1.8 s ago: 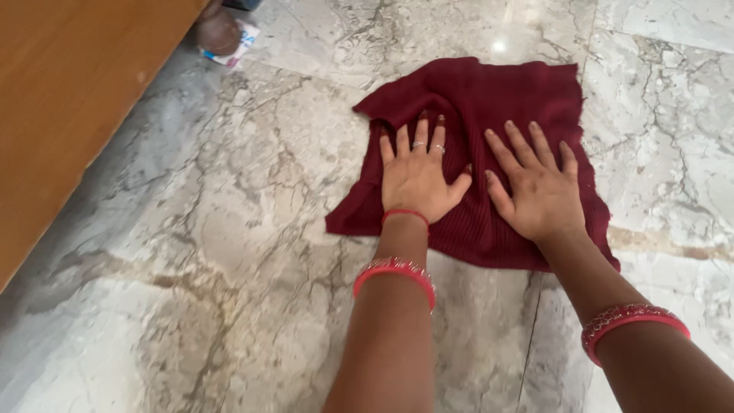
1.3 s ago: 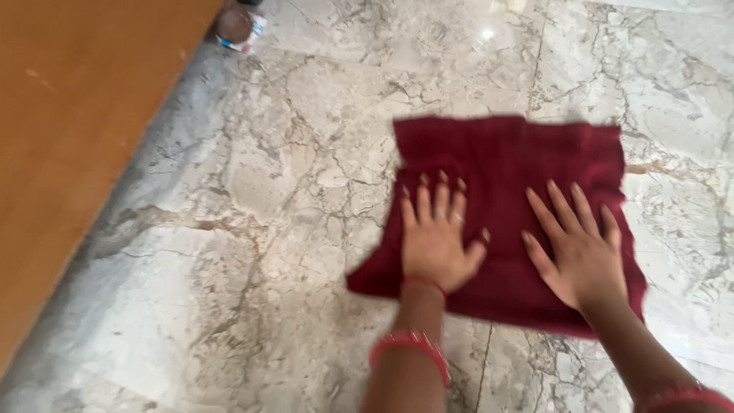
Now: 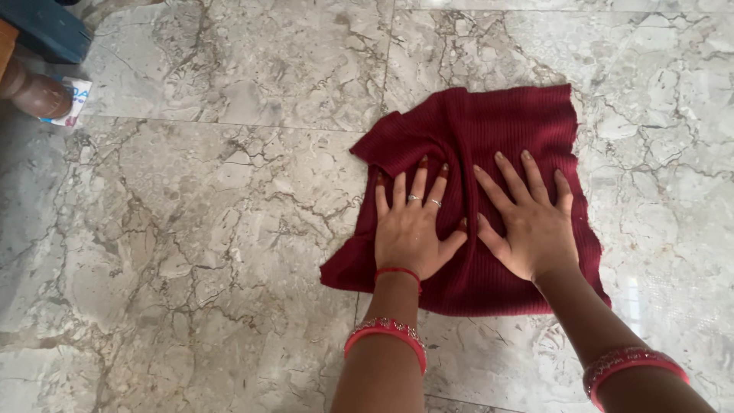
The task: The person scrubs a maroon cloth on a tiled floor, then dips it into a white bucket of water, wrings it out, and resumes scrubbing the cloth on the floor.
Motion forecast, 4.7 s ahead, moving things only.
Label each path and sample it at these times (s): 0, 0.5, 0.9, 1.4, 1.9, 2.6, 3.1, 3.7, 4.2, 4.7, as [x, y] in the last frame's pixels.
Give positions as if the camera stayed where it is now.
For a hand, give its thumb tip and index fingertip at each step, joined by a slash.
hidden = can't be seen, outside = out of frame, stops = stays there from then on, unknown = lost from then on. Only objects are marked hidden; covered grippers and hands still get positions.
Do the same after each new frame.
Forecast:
maroon ribbed cloth: [473, 204] [491, 189] [566, 326] [620, 352] [617, 251] [605, 234] [635, 290] [522, 213] [685, 387] [728, 385]
left hand: [465, 231]/[443, 170] [470, 210]/[447, 153] [547, 362]/[526, 301] [593, 370]/[565, 301] [588, 273]/[575, 211] [591, 262]/[581, 200] [613, 321]/[600, 255] [505, 235]/[502, 179] outside/[669, 361] outside/[699, 348]
right hand: [479, 220]/[478, 169] [515, 207]/[516, 157] [592, 355]/[599, 295] [640, 379]/[669, 324] [632, 270]/[646, 213] [627, 264]/[630, 212] [655, 322]/[660, 269] [539, 236]/[542, 190] outside/[722, 370] outside

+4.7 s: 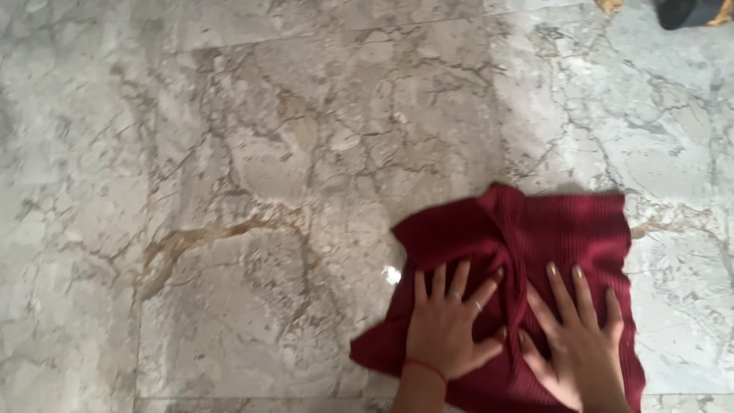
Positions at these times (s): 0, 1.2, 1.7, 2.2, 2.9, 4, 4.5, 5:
maroon ribbed cloth: [512, 303] [521, 258] [514, 309] [477, 279] [463, 253] [565, 303] [635, 185] [668, 160]
left hand: [502, 340]/[493, 276] [497, 278]/[480, 225] [487, 332]/[470, 277] [446, 299]/[436, 248] [433, 272]/[426, 224] [546, 329]/[531, 270] [619, 210]/[607, 154] [636, 170]/[635, 119]
right hand: [516, 333]/[529, 286] [542, 291]/[550, 240] [533, 345]/[541, 292] [493, 315]/[504, 269] [475, 284]/[486, 244] [577, 336]/[588, 286] [644, 200]/[659, 151] [692, 166]/[721, 124]

